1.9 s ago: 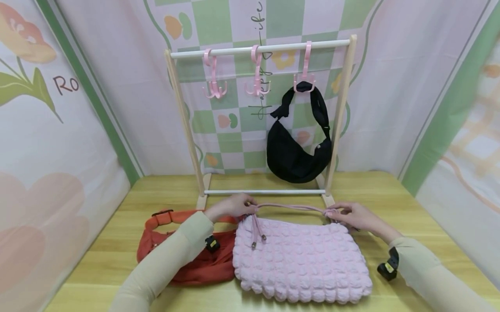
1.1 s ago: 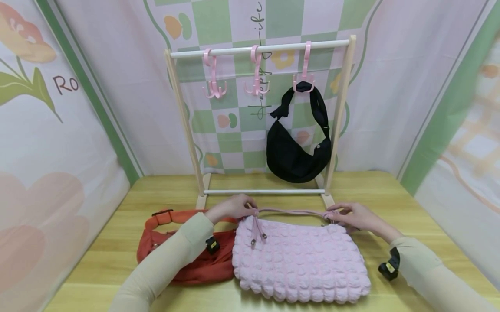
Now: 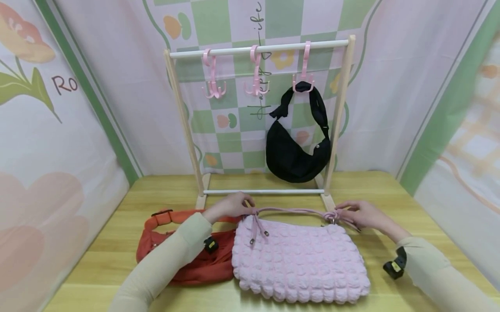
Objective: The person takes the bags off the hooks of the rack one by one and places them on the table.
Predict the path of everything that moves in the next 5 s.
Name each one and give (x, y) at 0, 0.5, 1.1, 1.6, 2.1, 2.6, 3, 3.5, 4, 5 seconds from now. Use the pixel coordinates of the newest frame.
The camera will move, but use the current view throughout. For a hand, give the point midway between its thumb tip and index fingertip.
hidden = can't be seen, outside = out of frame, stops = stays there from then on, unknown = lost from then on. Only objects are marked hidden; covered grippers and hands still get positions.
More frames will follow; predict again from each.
left hand: (266, 210) (263, 203) (267, 183) (269, 165) (270, 151) (273, 138) (273, 134) (272, 128) (273, 121) (280, 113)
right hand: (348, 211) (353, 204) (354, 183) (355, 165) (352, 150) (348, 136) (345, 128) (343, 117) (342, 109) (335, 92)

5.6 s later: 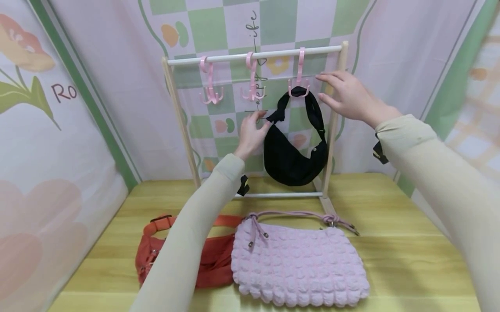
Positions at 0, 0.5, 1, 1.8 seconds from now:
right hand: (328, 85) (330, 72) (328, 62) (321, 56)

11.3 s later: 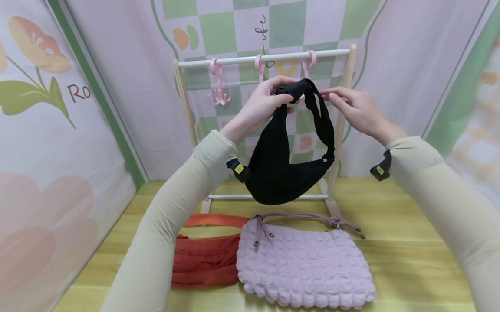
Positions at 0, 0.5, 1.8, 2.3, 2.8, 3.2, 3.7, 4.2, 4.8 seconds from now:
black crescent shoulder bag: (281, 179) (284, 181) (288, 188) (293, 189) (297, 190) (304, 192) (306, 194) (309, 195) (312, 195)
left hand: (306, 90) (306, 94) (300, 107) (297, 112) (292, 117) (290, 125) (288, 129) (288, 131) (286, 135)
right hand: (335, 94) (330, 115) (339, 140) (346, 139) (351, 139) (357, 139) (359, 140) (365, 139) (370, 140)

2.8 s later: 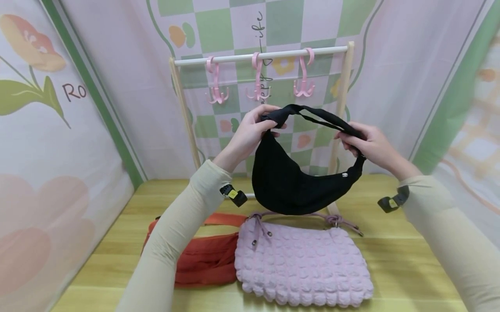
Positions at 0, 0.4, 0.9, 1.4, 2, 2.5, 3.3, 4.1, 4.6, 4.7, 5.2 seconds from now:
black crescent shoulder bag: (295, 189) (302, 191) (304, 193) (307, 193) (310, 194) (312, 192) (314, 192) (316, 195) (319, 193) (320, 193) (324, 194)
left hand: (290, 116) (288, 123) (286, 127) (285, 129) (283, 134) (284, 137) (284, 143) (282, 146) (282, 144) (282, 144) (286, 142)
right hand: (349, 137) (355, 137) (357, 139) (362, 137) (367, 138) (375, 137) (384, 143) (390, 150) (393, 149) (395, 149) (395, 154)

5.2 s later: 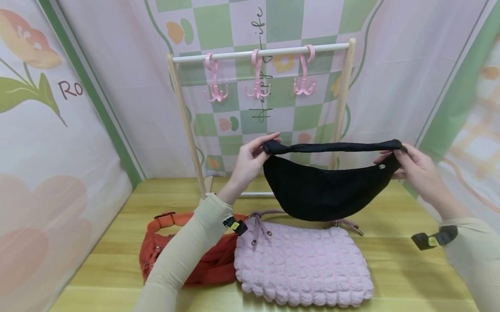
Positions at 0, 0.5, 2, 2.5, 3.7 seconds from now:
black crescent shoulder bag: (325, 193) (334, 197) (366, 221) (376, 230) (397, 255)
left hand: (286, 141) (291, 140) (317, 160) (322, 169) (334, 196)
right hand: (397, 153) (402, 153) (428, 166) (432, 173) (438, 200)

